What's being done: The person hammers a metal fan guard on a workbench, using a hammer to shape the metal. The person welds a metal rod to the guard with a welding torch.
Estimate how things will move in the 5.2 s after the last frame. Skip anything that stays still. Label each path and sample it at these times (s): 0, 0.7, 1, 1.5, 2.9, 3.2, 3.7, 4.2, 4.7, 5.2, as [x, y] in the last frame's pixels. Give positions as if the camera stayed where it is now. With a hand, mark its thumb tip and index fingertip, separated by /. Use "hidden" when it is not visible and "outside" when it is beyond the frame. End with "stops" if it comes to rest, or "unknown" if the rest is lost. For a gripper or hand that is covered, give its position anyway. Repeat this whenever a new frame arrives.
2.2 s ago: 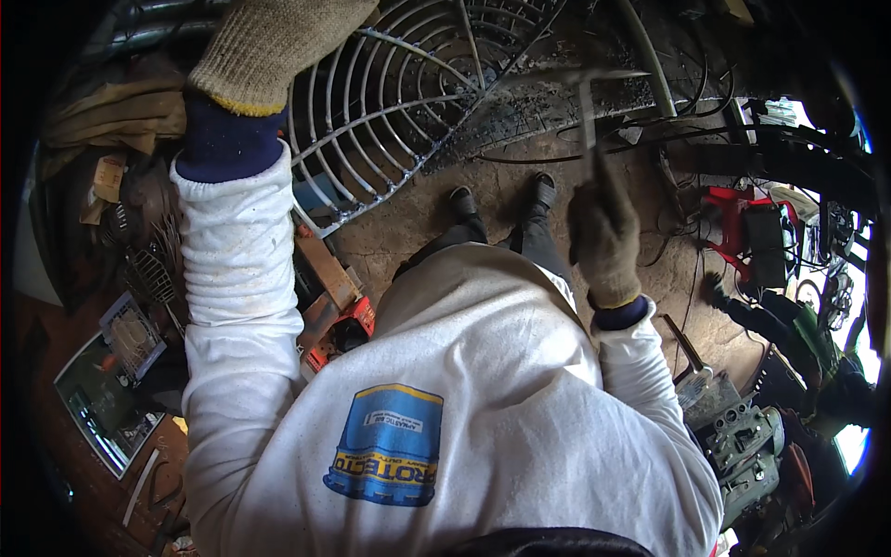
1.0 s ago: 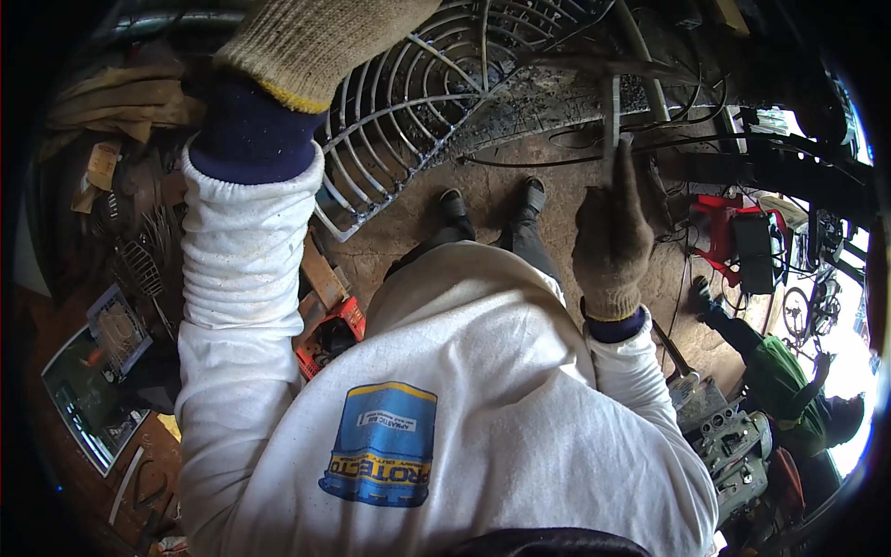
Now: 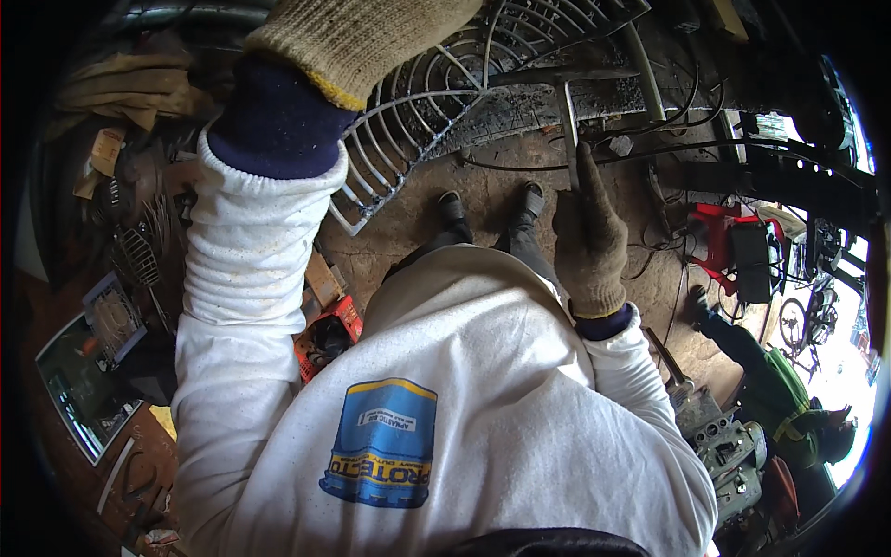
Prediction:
curved metal wire fan guard: [434, 84] [435, 81] [430, 86] [439, 72] [456, 56] [459, 58] [454, 57] [457, 59] stops
metal chipping hammer: [569, 118] [532, 129] [558, 131] [540, 147] [599, 115] [586, 111] [519, 128] [560, 119] [581, 114] [546, 135]
right hand: [566, 201]/[581, 145] [547, 197]/[557, 150] [560, 205]/[570, 152] [556, 218]/[564, 166] [569, 187]/[588, 134] [557, 193]/[576, 139] [554, 204]/[573, 151] [546, 206]/[564, 148] [547, 204]/[560, 149] [553, 211]/[568, 157]

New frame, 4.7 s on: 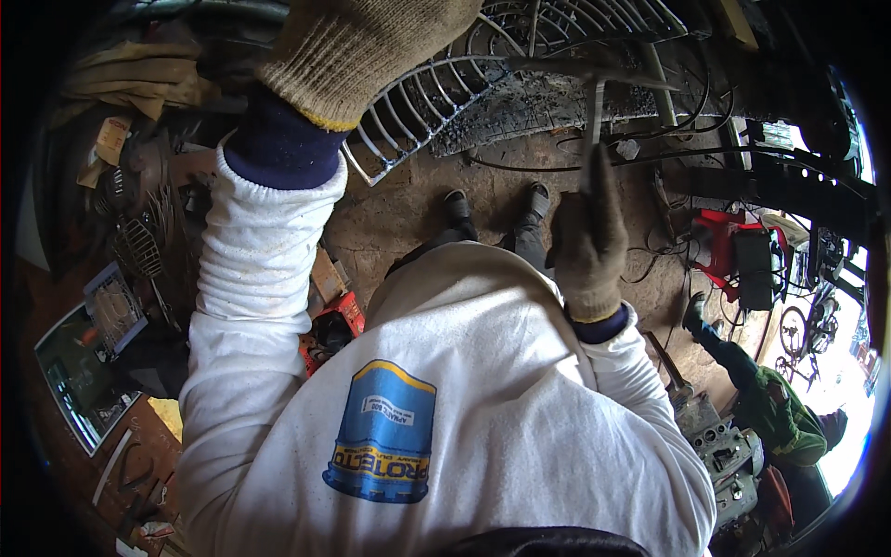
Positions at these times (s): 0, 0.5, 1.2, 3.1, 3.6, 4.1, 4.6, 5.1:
curved metal wire fan guard: [476, 56] [475, 61] [490, 58] [516, 58] [527, 60] [462, 76] [451, 75] [449, 71]
metal chipping hammer: [594, 116] [559, 135] [593, 111] [558, 128] [564, 126] [592, 143] [551, 149] [485, 156]
right hand: [558, 203]/[572, 149] [564, 211]/[581, 158] [589, 196]/[600, 139] [564, 212]/[574, 156] [556, 215]/[563, 156] [573, 223]/[592, 175] [553, 232]/[558, 182] [526, 235]/[523, 184]

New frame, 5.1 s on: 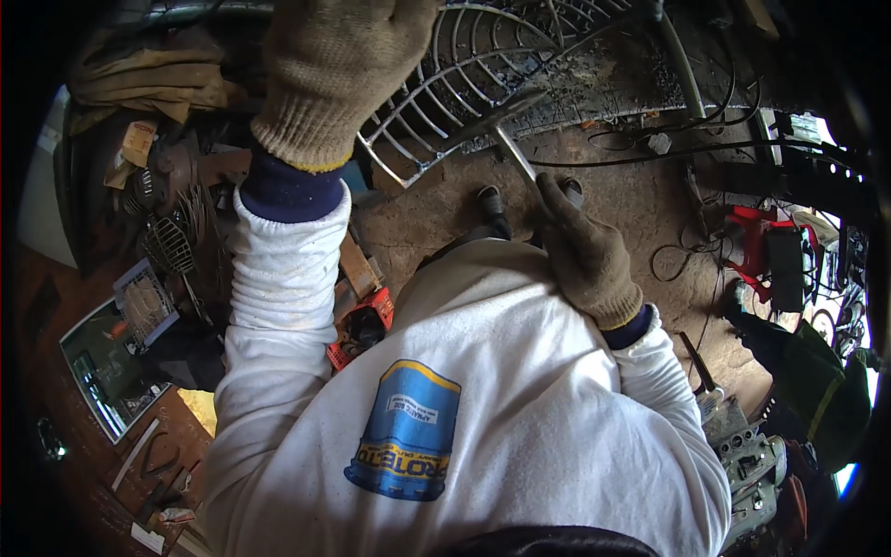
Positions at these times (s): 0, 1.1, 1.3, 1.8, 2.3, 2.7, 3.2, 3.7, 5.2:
curved metal wire fan guard: [469, 64] [447, 69] [436, 76] [485, 58] [501, 50] [475, 62] [448, 76] [491, 57] [546, 53]
metal chipping hammer: [514, 150] [641, 137] [684, 124] [767, 36] outside outside outside outside hidden
welding torch (electrode holder with rod): hidden hidden hidden hidden [846, 155] [846, 155] [837, 154] [855, 184] [671, 320]
left hand: outside outside outside outside outside outside [362, 25]/outside outside [530, 13]/outside
right hand: [557, 231]/[553, 179] [628, 213]/[642, 168] [667, 186]/[678, 151] [751, 69]/[750, 55] outside unknown

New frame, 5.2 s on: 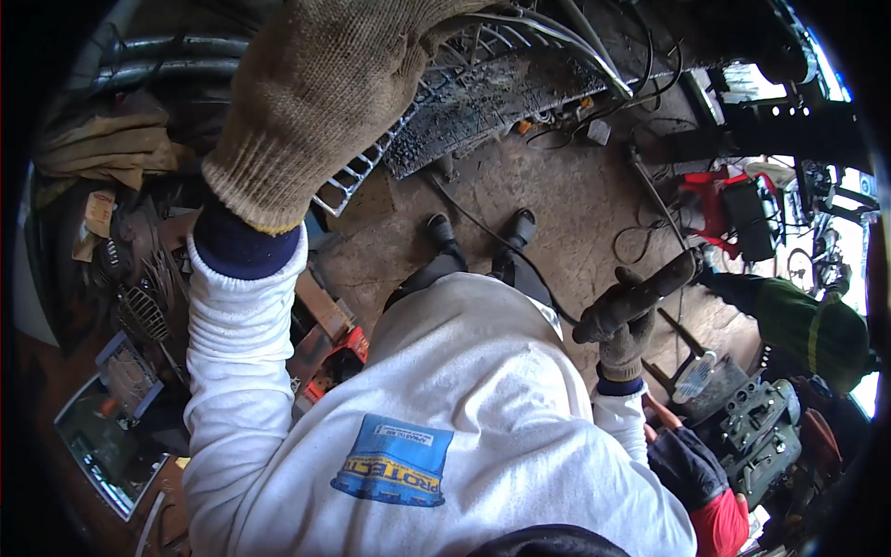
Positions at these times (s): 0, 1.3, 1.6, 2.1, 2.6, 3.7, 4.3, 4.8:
curved metal wire fan guard: [452, 67] [432, 77] [446, 87] [451, 85] [451, 86] [470, 81] stops
welding torch (electrode holder with rod): [640, 295] [570, 251] [553, 244] [541, 212] [525, 217] [520, 210] [525, 211] [528, 212]
left hand: [432, 33]/outside outside outside outside outside outside outside outside
right hand: [610, 311]/[622, 271] [540, 274]/[547, 239] [526, 270]/[539, 227] [526, 243]/[529, 216] [514, 250]/[520, 213] [511, 245]/[515, 206] [514, 246]/[519, 213] [517, 246]/[521, 218]

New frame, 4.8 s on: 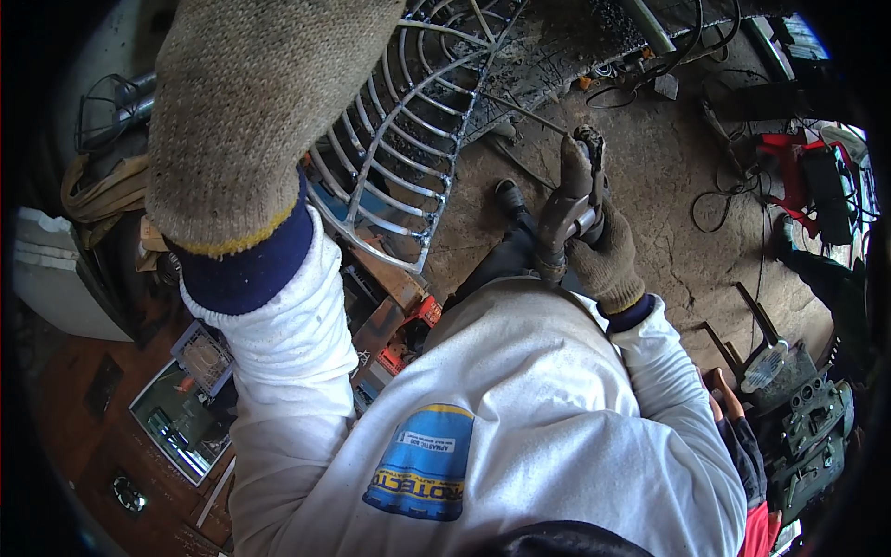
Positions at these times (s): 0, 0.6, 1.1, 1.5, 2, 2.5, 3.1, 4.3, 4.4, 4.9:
curved metal wire fan guard: [401, 109] [397, 127] [396, 131] [416, 116] [454, 56] [434, 63] [427, 70] [432, 81] [428, 87] [444, 66]
welding torch (electrode holder with rod): [572, 201] [574, 208] [573, 213] [579, 213] [721, 225] [713, 237] [799, 268] [555, 201] [550, 199] [542, 192]
right hand: [560, 241]/[565, 206] [564, 248]/[565, 214] [563, 253]/[564, 217] [570, 254]/[567, 214] [685, 243]/[701, 210] [686, 246]/[693, 217] [787, 266]/[786, 235] [551, 244]/[558, 194] [547, 244]/[553, 193] [544, 242]/[548, 194]

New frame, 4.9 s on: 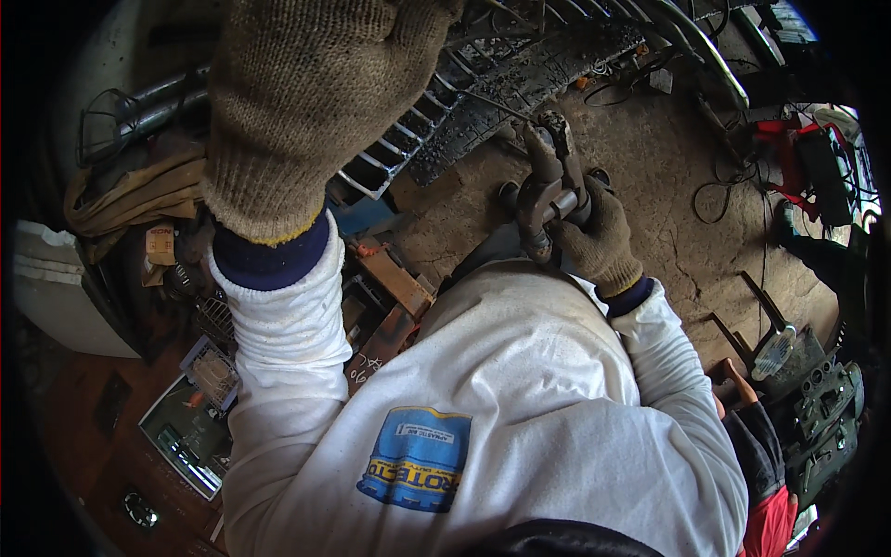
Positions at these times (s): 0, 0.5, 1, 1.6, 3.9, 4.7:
curved metal wire fan guard: [462, 50] [459, 55] [474, 56] [477, 52] [457, 50] [483, 16]
welding torch (electrode holder with rod): [547, 181] [547, 181] [551, 178] [568, 177] [543, 176] [574, 161]
right hand: [551, 229]/[553, 183] [555, 225]/[553, 188] [558, 198]/[548, 192] [563, 210]/[562, 173] [543, 218]/[545, 179] [564, 198]/[563, 161]

